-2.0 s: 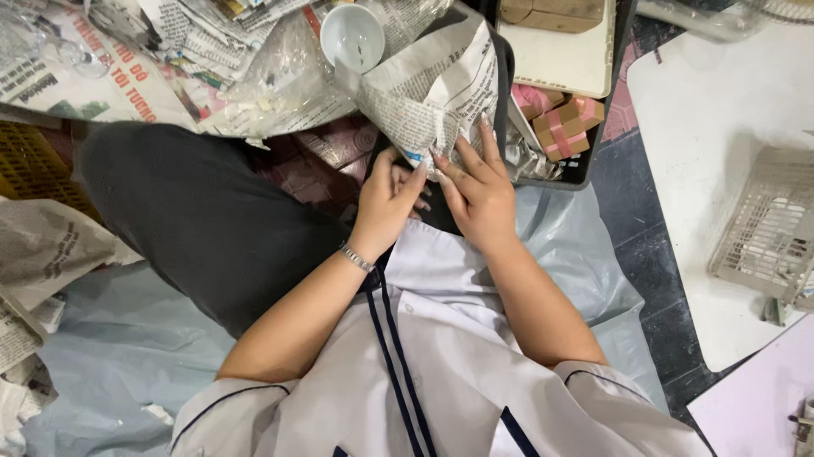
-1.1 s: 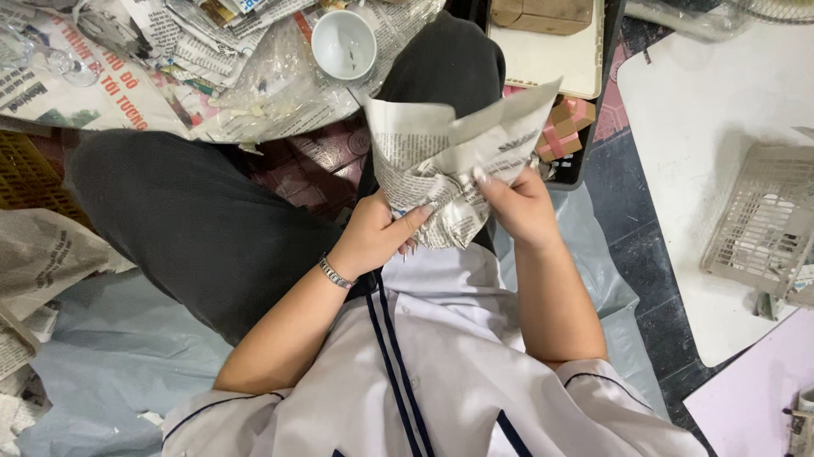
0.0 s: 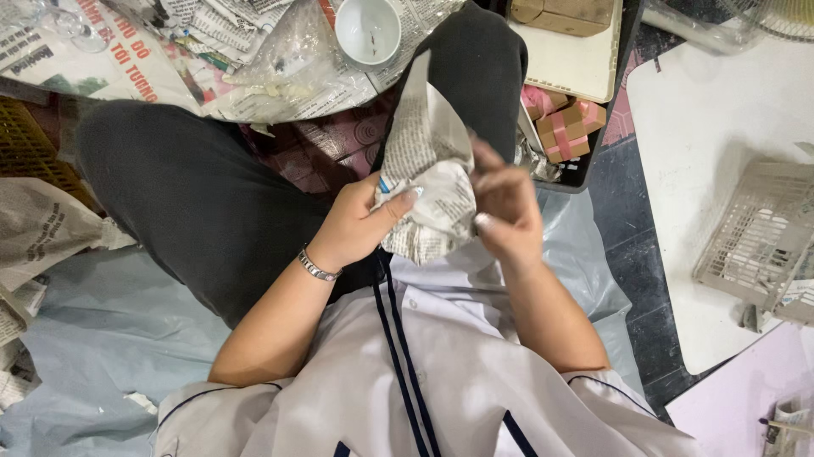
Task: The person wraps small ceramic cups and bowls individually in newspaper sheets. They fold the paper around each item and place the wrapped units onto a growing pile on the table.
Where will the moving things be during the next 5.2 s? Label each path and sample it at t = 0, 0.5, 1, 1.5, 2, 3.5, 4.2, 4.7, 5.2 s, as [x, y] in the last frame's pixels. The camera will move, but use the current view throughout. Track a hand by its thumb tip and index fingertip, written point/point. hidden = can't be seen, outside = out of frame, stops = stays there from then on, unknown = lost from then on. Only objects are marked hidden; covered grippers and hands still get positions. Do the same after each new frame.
newspaper-wrapped bowl: [426, 184] [426, 232] [417, 259] [429, 288] [418, 280] outside outside outside outside
left hand: [414, 196]/[419, 185] [413, 219]/[423, 199] [398, 266]/[429, 232] [427, 292]/[421, 259] [409, 320]/[409, 247] [51, 10]/outside outside outside outside
right hand: [477, 219]/[479, 177] [453, 261]/[422, 219] [425, 259]/[408, 246] [462, 289]/[432, 271] [430, 266]/[418, 239] outside outside outside outside

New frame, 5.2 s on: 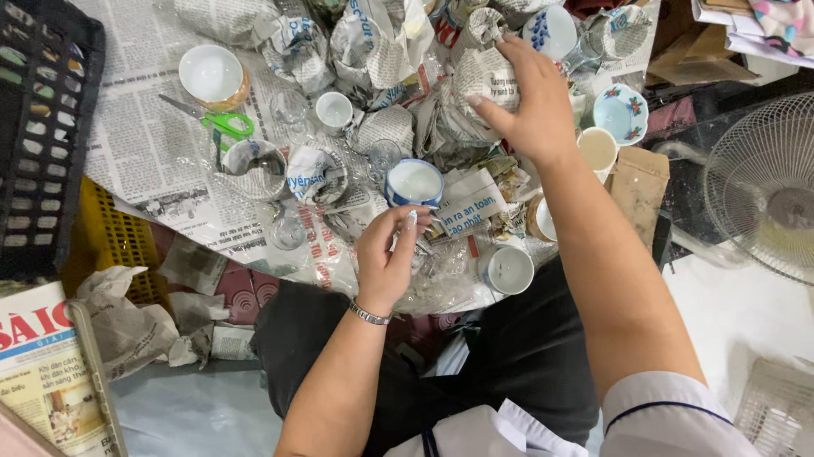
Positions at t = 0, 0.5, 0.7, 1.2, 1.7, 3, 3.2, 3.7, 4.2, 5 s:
newspaper-wrapped bowl: [490, 86] [497, 90] [509, 88] stops
newspaper sheet with red masthead and blue headline: [468, 203] [468, 203] [468, 203] [467, 214] [462, 206] [480, 224] [467, 219] [435, 253] [452, 269] [475, 370]
left hand: [412, 218]/[423, 210] [385, 210]/[400, 204] [378, 210]/[392, 204] [433, 233]/[425, 203] [426, 228]/[421, 208] [445, 243]/[442, 237] [443, 240]/[432, 232] [375, 233]/[392, 228] [410, 246]/[416, 237] [485, 414]/[514, 392]
right hand: [475, 105]/[501, 42] [490, 117]/[535, 35] [529, 128]/[580, 74] [468, 243]/[474, 202] [498, 222]/[487, 203] [531, 218]/[507, 179] [510, 218]/[562, 177] [491, 294]/[489, 260] [486, 325]/[477, 247] outside/[519, 370]

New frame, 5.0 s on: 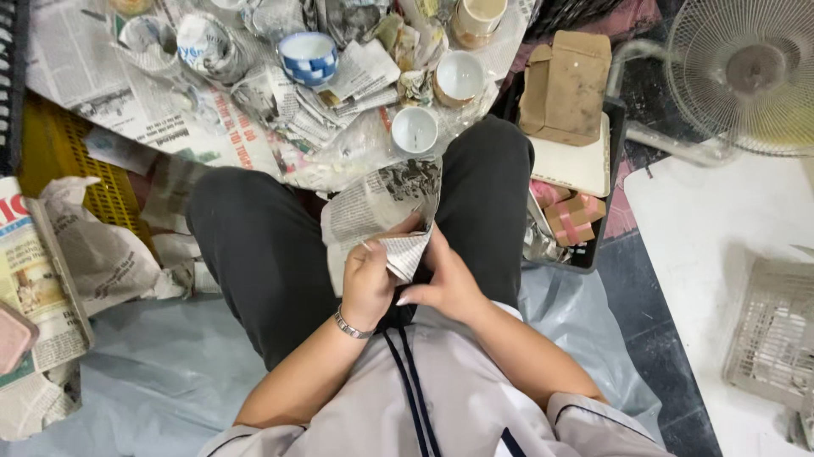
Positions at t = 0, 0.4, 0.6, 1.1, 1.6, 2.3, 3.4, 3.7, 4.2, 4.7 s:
newspaper sheet with red masthead and blue headline: [382, 218] [429, 223] [450, 230] [483, 254] [512, 233] [486, 267] hidden hidden hidden [469, 219]
orange ceramic cup with white interior: outside outside outside outside outside outside outside outside outside [364, 317]
left hand: [372, 240]/[411, 229] [354, 203]/[373, 218] [339, 159]/[342, 191] [481, 278]/[504, 237] [500, 306]/[531, 244] [491, 297]/[507, 219] [482, 282]/[506, 238] [463, 278]/[487, 234] [458, 267]/[482, 223] [474, 265]/[495, 222]
right hand: [400, 292]/[419, 211] [475, 216]/[475, 196] [524, 201]/[526, 191] [543, 212]/[548, 201] [549, 175]/[576, 102] [344, 203]/[323, 168] outside outside [143, 13]/outside [404, 322]/[398, 324]

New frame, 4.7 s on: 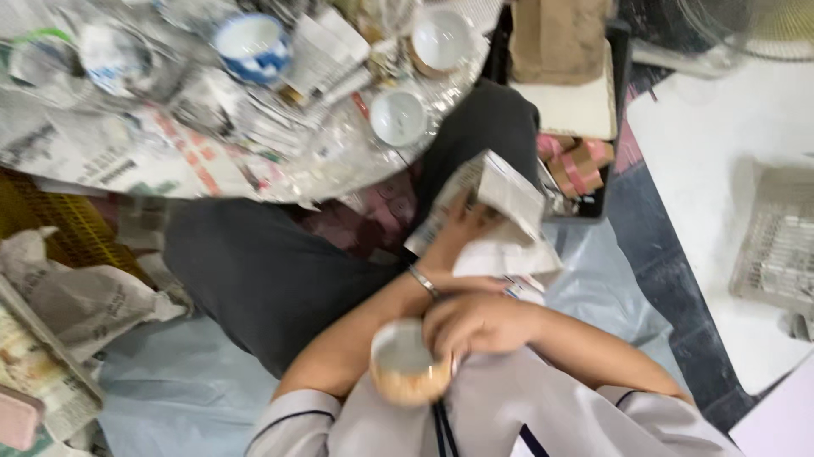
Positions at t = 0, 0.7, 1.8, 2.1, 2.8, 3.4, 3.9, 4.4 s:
newspaper sheet with red masthead and blue headline: [490, 222] [508, 246] [484, 217] [486, 221] [476, 205] [480, 201] [479, 184] [497, 192]
orange ceramic cup with white interior: [410, 362] [531, 224] hidden hidden hidden hidden hidden hidden
left hand: [503, 269]/[519, 221] [522, 284]/[505, 221] [494, 245]/[484, 199] [500, 258]/[489, 201] [509, 259]/[503, 231] [495, 254]/[493, 241] [448, 255]/[394, 209] [478, 218]/[483, 196]
right hand: [454, 360]/[447, 362] [537, 256]/[533, 249] [545, 311]/[527, 244] [536, 257]/[522, 242] [512, 256]/[515, 231] [513, 251]/[518, 236] [508, 242]/[511, 233] [496, 249]/[502, 240]

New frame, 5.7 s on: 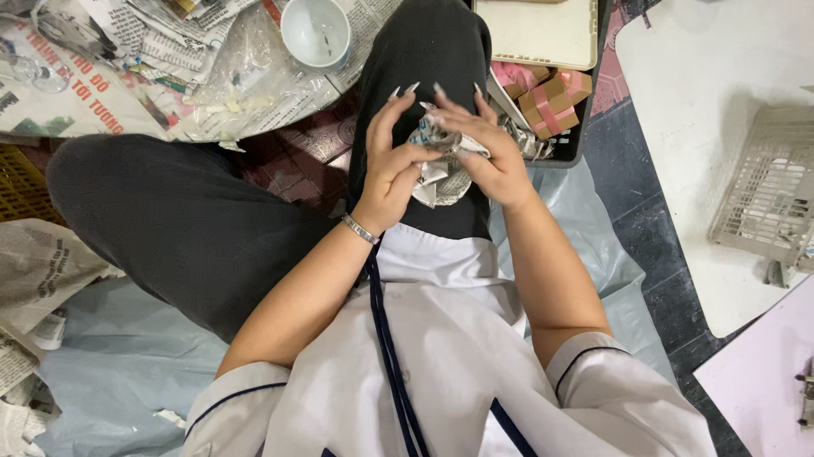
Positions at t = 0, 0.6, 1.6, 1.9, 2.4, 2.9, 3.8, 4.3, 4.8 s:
newspaper sheet with red masthead and blue headline: [441, 165] [421, 165] [422, 176] [419, 162] [396, 166] [342, 132] outside outside outside
left hand: [420, 161]/[438, 159] [402, 117]/[445, 131] [413, 127]/[445, 128] [331, 91]/[367, 46] [424, 187]/[390, 121] [356, 170]/[321, 93] [284, 117]/[242, 47] [278, 117]/[273, 84] [222, 83]/[219, 57]
right hand: [459, 156]/[440, 128] [421, 206]/[436, 175] [407, 210]/[411, 190] [408, 194]/[395, 157] [412, 137]/[381, 114] [374, 91]/[345, 82] outside outside outside

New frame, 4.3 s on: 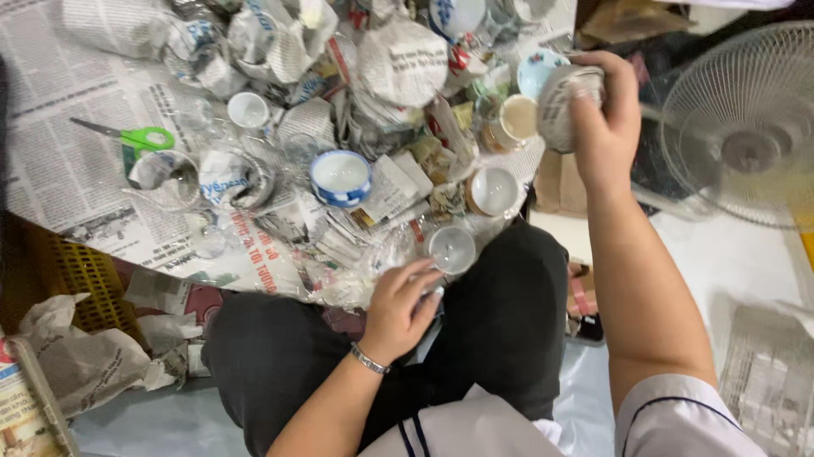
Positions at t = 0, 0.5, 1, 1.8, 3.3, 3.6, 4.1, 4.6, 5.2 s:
newspaper sheet with red masthead and blue headline: [568, 107] [416, 44] outside hidden hidden hidden hidden hidden hidden
newspaper sheet with red headline and greenish photo: [392, 190] [392, 190] [392, 190] [392, 190] [406, 196] [397, 245] [403, 215] [408, 230] [423, 263]
left hand: [436, 294]/[439, 272] [411, 273]/[415, 256] [407, 278]/[408, 263] [403, 269]/[404, 257] [335, 243]/[340, 229] [383, 252]/[385, 250] [373, 244]/[362, 253] [366, 256]/[367, 254] [421, 296]/[372, 236]
right hand: [575, 91]/[581, 56] [289, 32]/outside [276, 18]/outside [282, 82]/[266, 43] [437, 195]/[432, 185] [413, 258]/[415, 220] [453, 219]/[427, 220] [436, 233]/[432, 220] [452, 236]/[458, 234]

